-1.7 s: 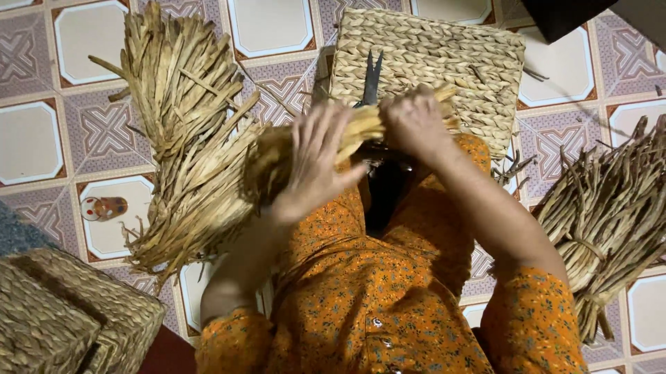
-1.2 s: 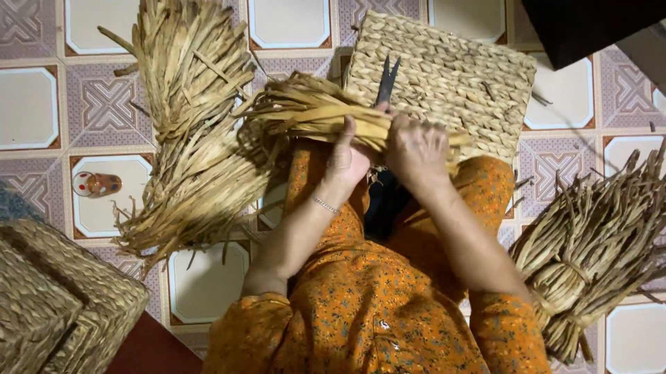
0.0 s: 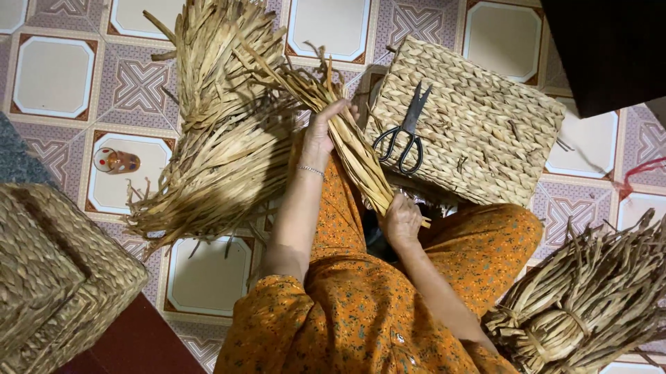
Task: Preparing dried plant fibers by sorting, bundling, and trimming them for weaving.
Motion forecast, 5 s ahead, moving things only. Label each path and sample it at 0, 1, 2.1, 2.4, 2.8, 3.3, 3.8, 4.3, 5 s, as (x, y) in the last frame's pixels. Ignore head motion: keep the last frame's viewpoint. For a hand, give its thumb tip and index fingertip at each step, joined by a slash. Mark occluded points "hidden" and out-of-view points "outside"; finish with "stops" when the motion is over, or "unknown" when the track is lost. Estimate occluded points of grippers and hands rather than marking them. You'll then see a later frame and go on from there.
handful of dried golden plant fibers: (341, 133) (276, 63) (360, 95) (363, 107) (354, 110) (347, 112) (342, 118) (332, 122) (329, 114)
large black scissors: (408, 129) (399, 134) (437, 198) (460, 180) (477, 193) (462, 182) (466, 187) (472, 196) (471, 197)
left hand: (341, 102)/(346, 100) (340, 76)/(335, 66) (356, 124)/(348, 96) (350, 129)/(354, 98) (342, 129)/(344, 118) (333, 133)/(332, 133) (332, 142)/(332, 142) (333, 138)/(330, 142) (333, 136)/(334, 130)
right hand: (379, 212)/(394, 202) (376, 159)/(399, 146) (423, 227)/(415, 194) (436, 201)/(438, 172) (451, 210)/(450, 187) (443, 200)/(441, 175) (465, 204)/(434, 183) (458, 210)/(440, 188) (459, 207)/(439, 186)

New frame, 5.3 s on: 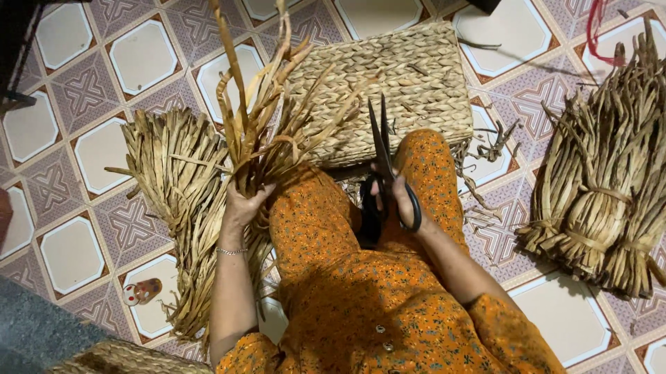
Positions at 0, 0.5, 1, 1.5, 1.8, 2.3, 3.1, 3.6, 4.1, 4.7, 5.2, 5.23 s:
handful of dried golden plant fibers: (253, 171) (245, 176) (238, 175) (239, 181) (237, 182) (233, 182) (249, 190) (262, 184) (265, 182) (272, 186) (258, 167) (256, 165)
large black scissors: (387, 172) (406, 164) (364, 199) (364, 188) (380, 187) (358, 187) (363, 170) (388, 183) (373, 186) (365, 180) (415, 180) (422, 180)
left hand: (270, 185)/(265, 181) (264, 180)/(260, 175) (257, 175)/(253, 168) (260, 182)/(262, 177) (256, 182)/(258, 177) (251, 183)/(261, 179) (269, 194)/(272, 187) (287, 193)/(282, 174) (283, 189)/(279, 178) (291, 197)/(283, 173) (278, 174)/(276, 173) (276, 170)/(275, 168)
right hand: (400, 178)/(374, 166) (407, 172)/(390, 165) (369, 209)/(357, 202) (361, 200)/(360, 184) (374, 199)/(365, 193) (359, 194)/(354, 190) (365, 178)/(359, 172) (379, 205)/(386, 172) (367, 218)/(378, 176) (360, 202)/(368, 169) (416, 187)/(402, 184) (423, 188)/(407, 186)

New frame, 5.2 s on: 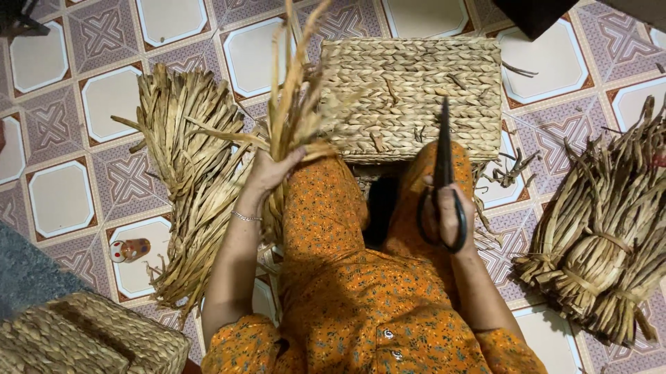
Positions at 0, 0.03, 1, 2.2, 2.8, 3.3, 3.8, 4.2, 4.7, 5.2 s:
handful of dried golden plant fibers: (283, 140) (282, 138) (361, 178) (364, 181) (364, 183) (362, 186) stops
large black scissors: (443, 182) (450, 183) (595, 269) (470, 243) (487, 231) (491, 229) (497, 235) (496, 228) (498, 227) (512, 249)
left hand: (303, 151)/(299, 149) (303, 147)/(301, 144) (367, 210)/(365, 163) (366, 194)/(376, 168) (362, 194)/(377, 168) (362, 197)/(376, 170) stops
right hand: (444, 189)/(427, 183) (451, 191)/(433, 186) (582, 294)/(574, 251) (468, 269)/(462, 243) (485, 249)/(481, 220) (486, 240)/(471, 226) (484, 255)/(503, 230) (484, 252)/(507, 225) (486, 250)/(506, 223) (510, 268)/(495, 253)

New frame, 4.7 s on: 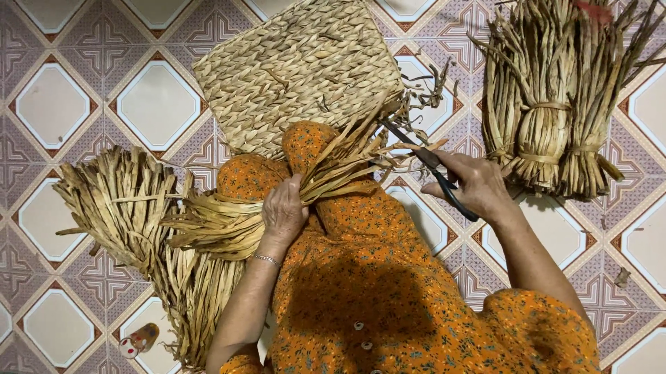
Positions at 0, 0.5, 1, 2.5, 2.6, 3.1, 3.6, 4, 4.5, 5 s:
large black scissors: (429, 164) (441, 182) (405, 191) (403, 175) (402, 176) (407, 179) (417, 171) (401, 190) (387, 185) (412, 170)
left hand: (296, 199)/(298, 175) (301, 200)/(298, 173) (303, 197)/(300, 174) (311, 196)/(291, 174) (310, 196)/(290, 174) (312, 197)/(289, 174) (307, 196)/(289, 175) (307, 194)/(294, 173) (300, 192)/(305, 175) (310, 187)/(292, 171)
right hand: (426, 192)/(435, 156) (444, 203)/(432, 193) (421, 203)/(396, 201) (400, 196)/(403, 167) (400, 195)/(402, 169) (405, 197)/(406, 177) (418, 182)/(408, 185) (408, 226)/(405, 183) (386, 214)/(394, 172) (407, 189)/(401, 171)

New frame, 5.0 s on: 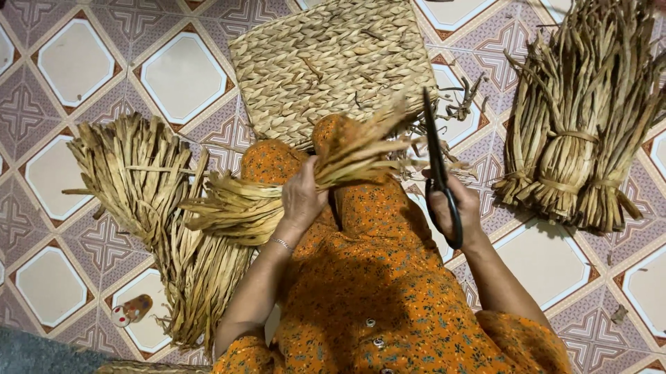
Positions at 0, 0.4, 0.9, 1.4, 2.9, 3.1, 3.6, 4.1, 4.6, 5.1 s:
handful of dried golden plant fibers: (306, 183) (306, 182) (305, 184) (307, 187) (296, 171) (293, 170) (296, 169) (284, 165) stops
large black scissors: (439, 175) (429, 192) (426, 185) (426, 182) (414, 190) (425, 174) (439, 151) (438, 160) (410, 162) (394, 143)
left hand: (330, 178)/(316, 159) (326, 181)/(309, 161) (325, 183)/(308, 164) (325, 185)/(310, 166) (315, 169)/(312, 163) (310, 169)/(311, 170) (313, 173)/(313, 174) (299, 163)/(304, 166) (294, 160)/(301, 155) (289, 166)/(295, 159)
right hand: (433, 192)/(427, 174) (426, 213)/(427, 190) (422, 212)/(436, 179) (423, 207)/(430, 175) (414, 212)/(414, 176) (426, 193)/(417, 164) (437, 176)/(431, 137) (442, 170)/(423, 159) (410, 179)/(407, 146) (392, 156)/(386, 143)

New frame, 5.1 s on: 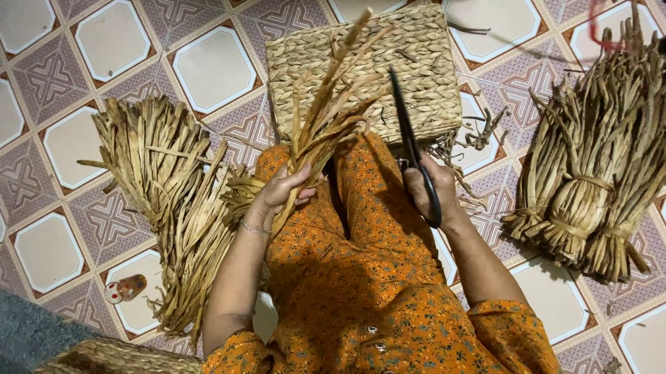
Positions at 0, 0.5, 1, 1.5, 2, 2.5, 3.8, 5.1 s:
handful of dried golden plant fibers: (302, 166) (278, 157) (225, 149) (132, 82) (254, 17) (325, 67) (403, 54) (431, 72)
large black scissors: (413, 158) (414, 147) (391, 115) (344, 121) (351, 118) stops
left hand: (308, 166)/(312, 161) (282, 152)/(306, 169) (260, 172)/(251, 146) (173, 75)/(143, 66) outside outside (349, 26)/(341, 27) (199, 256)/(203, 258)
right hand: (411, 169)/(404, 158) (408, 160)/(410, 151) (388, 135)/(395, 111) (357, 133)/(347, 120) (328, 127)/(337, 32) (353, 122)/(334, 83) (406, 126)/(418, 96) (437, 124)/(471, 86)

